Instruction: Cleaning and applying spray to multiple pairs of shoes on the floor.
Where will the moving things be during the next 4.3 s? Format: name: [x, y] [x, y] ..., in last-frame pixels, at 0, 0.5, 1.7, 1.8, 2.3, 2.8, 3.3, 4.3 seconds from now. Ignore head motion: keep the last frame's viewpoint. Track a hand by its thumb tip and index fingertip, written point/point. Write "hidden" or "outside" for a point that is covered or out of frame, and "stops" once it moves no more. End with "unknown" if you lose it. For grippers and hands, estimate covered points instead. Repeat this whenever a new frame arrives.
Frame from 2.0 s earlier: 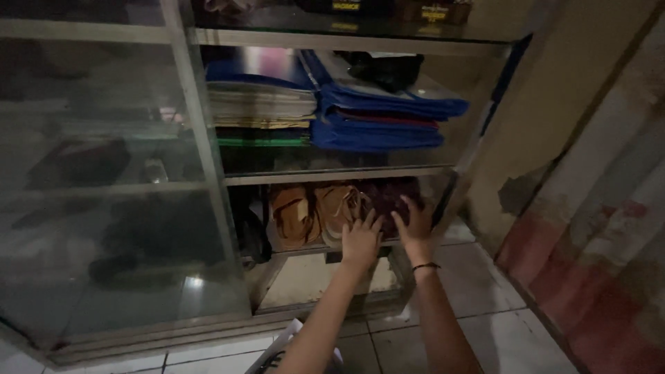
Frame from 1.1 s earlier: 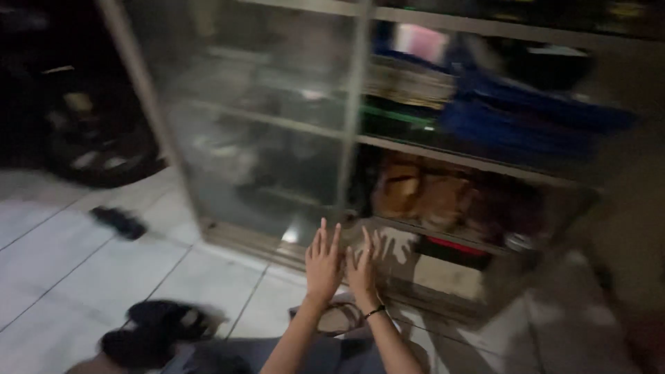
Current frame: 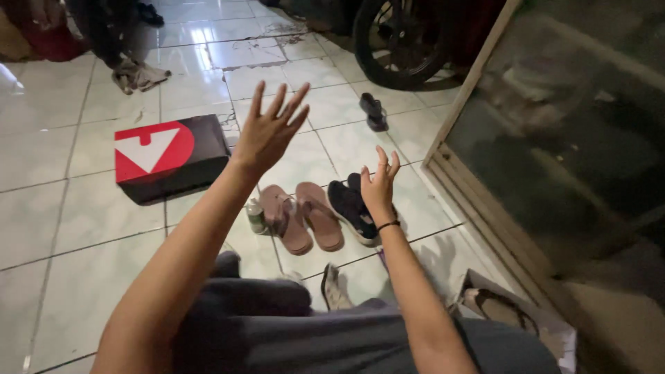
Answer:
brown flip-flop: [284, 219] [284, 219] [276, 197] [277, 194] [280, 194] [295, 186] [280, 185] [280, 185]
brown flip-flop: [319, 215] [319, 215] [313, 191] [313, 190] [321, 185] [320, 171] [320, 171] [313, 168]
black sneaker with cream sole: [350, 213] [350, 213] [350, 213] [350, 213] [350, 213] [360, 198] [345, 191] [346, 194]
black sneaker with cream sole: [356, 185] [356, 185] [356, 185] [356, 185] [356, 185] [356, 185] [356, 185] [375, 188]
left hand: [285, 126]/[306, 103] [311, 190]/[308, 169] [300, 219]/[297, 212] [300, 218]/[295, 203] [314, 236]/[299, 213] [304, 226]/[302, 213] [324, 229]/[320, 215] [324, 213]/[323, 205]
right hand: [363, 167]/[378, 146] [345, 197]/[358, 181] [320, 235]/[326, 217] [323, 233]/[328, 216] [330, 228]/[336, 212] [360, 221]/[371, 214] [345, 218]/[345, 208] [383, 219]/[390, 206]

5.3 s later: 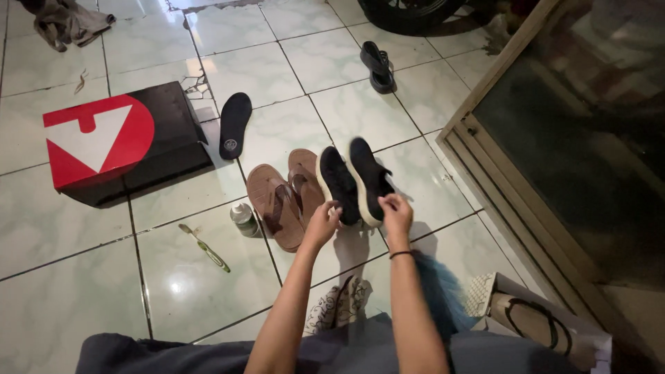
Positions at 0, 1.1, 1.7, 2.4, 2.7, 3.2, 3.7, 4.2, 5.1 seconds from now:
black sneaker with cream sole: [337, 186] [309, 188] [339, 174] [361, 170] [380, 190] [376, 207] [377, 203] [368, 172] [377, 181]
black sneaker with cream sole: [369, 180] [359, 238] stops
green spray bottle: [245, 219] [245, 219] [249, 213] [338, 183] [357, 187] [382, 188] [378, 182] [417, 168] [420, 214]
left hand: [340, 210]/[338, 203] [309, 215]/[303, 206] [265, 209]/[222, 195] [350, 190]/[323, 159] [370, 197]/[350, 156] [361, 204]/[350, 195] [374, 220]/[350, 201] [351, 202]/[347, 203] [346, 201]/[337, 185]
right hand: [382, 198]/[387, 200] [327, 237]/[320, 227] [343, 206]/[341, 201] [335, 212]/[349, 183] [338, 215]/[343, 213] [364, 196]/[371, 189] [362, 195]/[367, 189] [410, 178]/[410, 170] [412, 200]/[451, 177]

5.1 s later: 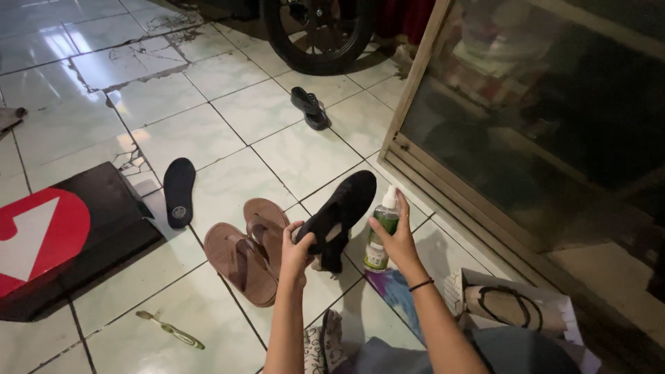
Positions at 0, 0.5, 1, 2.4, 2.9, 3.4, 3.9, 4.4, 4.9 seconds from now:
black sneaker with cream sole: [337, 211] [342, 212] [344, 215] [331, 213] [334, 214] [336, 217] [337, 218] [317, 219] [321, 224]
green spray bottle: [382, 231] [381, 240] [383, 247] [361, 249] [368, 246] [369, 250] [371, 250] [365, 249] [356, 247]
left hand: [314, 236]/[302, 223] [314, 238]/[306, 225] [317, 240]/[309, 225] [302, 231]/[318, 241] [306, 232]/[322, 239] [309, 234]/[321, 244] [308, 233]/[322, 244] [299, 245]/[286, 228] [308, 248]/[301, 232]
right hand: [371, 219]/[397, 191] [367, 231]/[389, 191] [369, 238]/[386, 201] [345, 248]/[349, 208] [353, 247]/[362, 203] [349, 245]/[362, 206] [353, 246]/[366, 203] [351, 248]/[357, 205] [347, 255]/[343, 216]

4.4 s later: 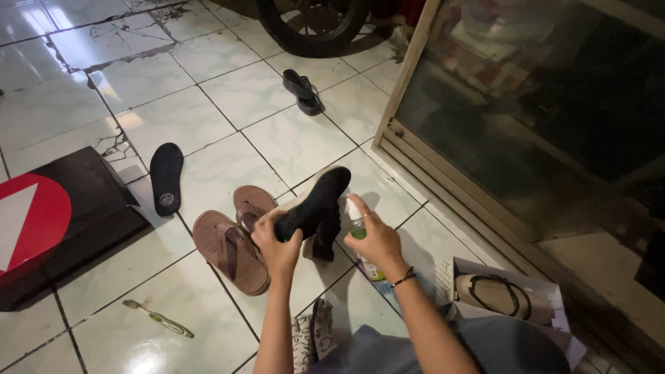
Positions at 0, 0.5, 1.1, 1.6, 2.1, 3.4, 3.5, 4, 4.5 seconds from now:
black sneaker with cream sole: [314, 205] [318, 210] [324, 211] [326, 216] [323, 219] [293, 210] [298, 210] [316, 213] [314, 214]
green spray bottle: [362, 236] [352, 233] [369, 232] [374, 232] [361, 235] [338, 247] [336, 248] [333, 251] [344, 246]
left hand: [295, 231]/[282, 213] [304, 234]/[298, 218] [303, 232]/[294, 219] [302, 236]/[293, 221] [296, 231]/[285, 221] [300, 238]/[287, 238] [301, 239]/[288, 239] [314, 244]/[298, 241] [307, 242]/[299, 239]
right hand: [348, 235]/[355, 191] [344, 242]/[341, 202] [357, 235]/[364, 194] [359, 231]/[370, 190] [349, 237]/[357, 194] [333, 253]/[319, 218] [333, 253]/[317, 219] [332, 262]/[317, 227] [337, 253]/[332, 214]

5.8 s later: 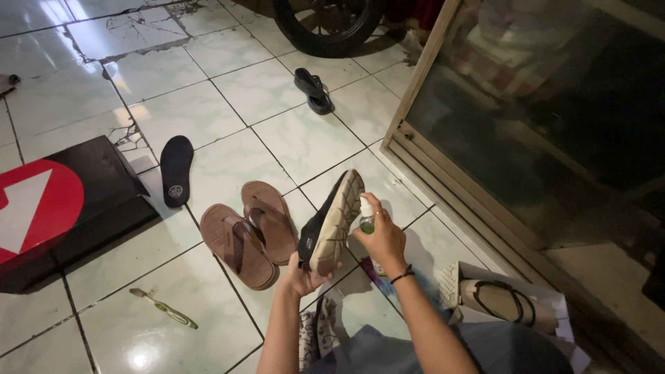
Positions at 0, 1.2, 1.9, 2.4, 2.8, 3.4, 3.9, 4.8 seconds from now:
black sneaker with cream sole: [330, 222] [299, 218] [300, 214] [285, 232] [291, 232] [293, 231] [293, 213] [280, 203]
green spray bottle: [369, 225] [353, 244] [366, 241] stops
green and white toothbrush: [164, 309] [164, 309] [164, 309] [164, 309] [183, 285] [247, 221] [322, 227] [363, 189]
left hand: [310, 243]/[332, 248] [290, 233]/[308, 236] [290, 231]/[308, 236] [268, 251]/[266, 254] [210, 278]/[193, 277] [253, 241]/[238, 234] [308, 240]/[288, 217] [285, 244]/[280, 223]
right hand: [355, 228]/[365, 192] [341, 243]/[356, 218] [325, 236]/[328, 215] [303, 260]/[309, 234] [307, 259]/[305, 237] [304, 254]/[304, 238] [315, 235]/[305, 239] [333, 227]/[332, 220]

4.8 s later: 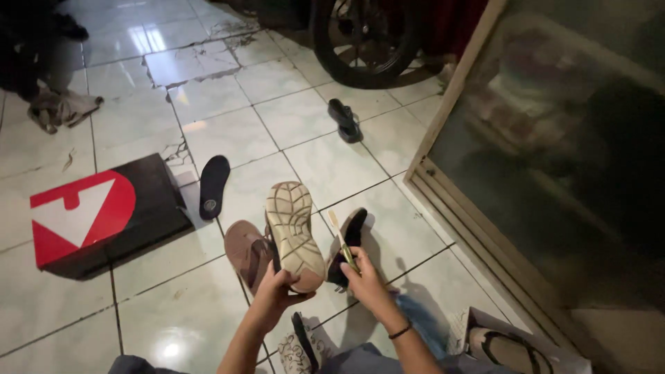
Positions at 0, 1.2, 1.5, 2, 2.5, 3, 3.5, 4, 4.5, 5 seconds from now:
black sneaker with cream sole: [293, 235] [297, 246] [316, 246] [306, 256] [321, 261] [316, 260] [313, 259] [295, 243] [289, 240] [296, 241]
green and white toothbrush: [345, 246] [293, 233] [317, 222] [291, 233] [305, 233] [303, 234] [305, 243] [304, 240] [292, 238] [286, 259]
left hand: [293, 275]/[292, 254] [286, 281]/[293, 264] [307, 280]/[305, 264] [309, 284]/[304, 270] [310, 290]/[312, 278] [302, 291]/[307, 279] [303, 289]/[303, 271] [310, 287]/[286, 266] [300, 288]/[283, 260] [303, 283]/[286, 259]
right hand: [343, 263]/[342, 255] [329, 269]/[331, 261] [349, 258]/[348, 243] [326, 271]/[322, 255] [346, 268]/[344, 252] [339, 268]/[339, 257] [337, 273]/[336, 259] [337, 272]/[334, 255] [333, 268]/[329, 249] [329, 266]/[323, 246]

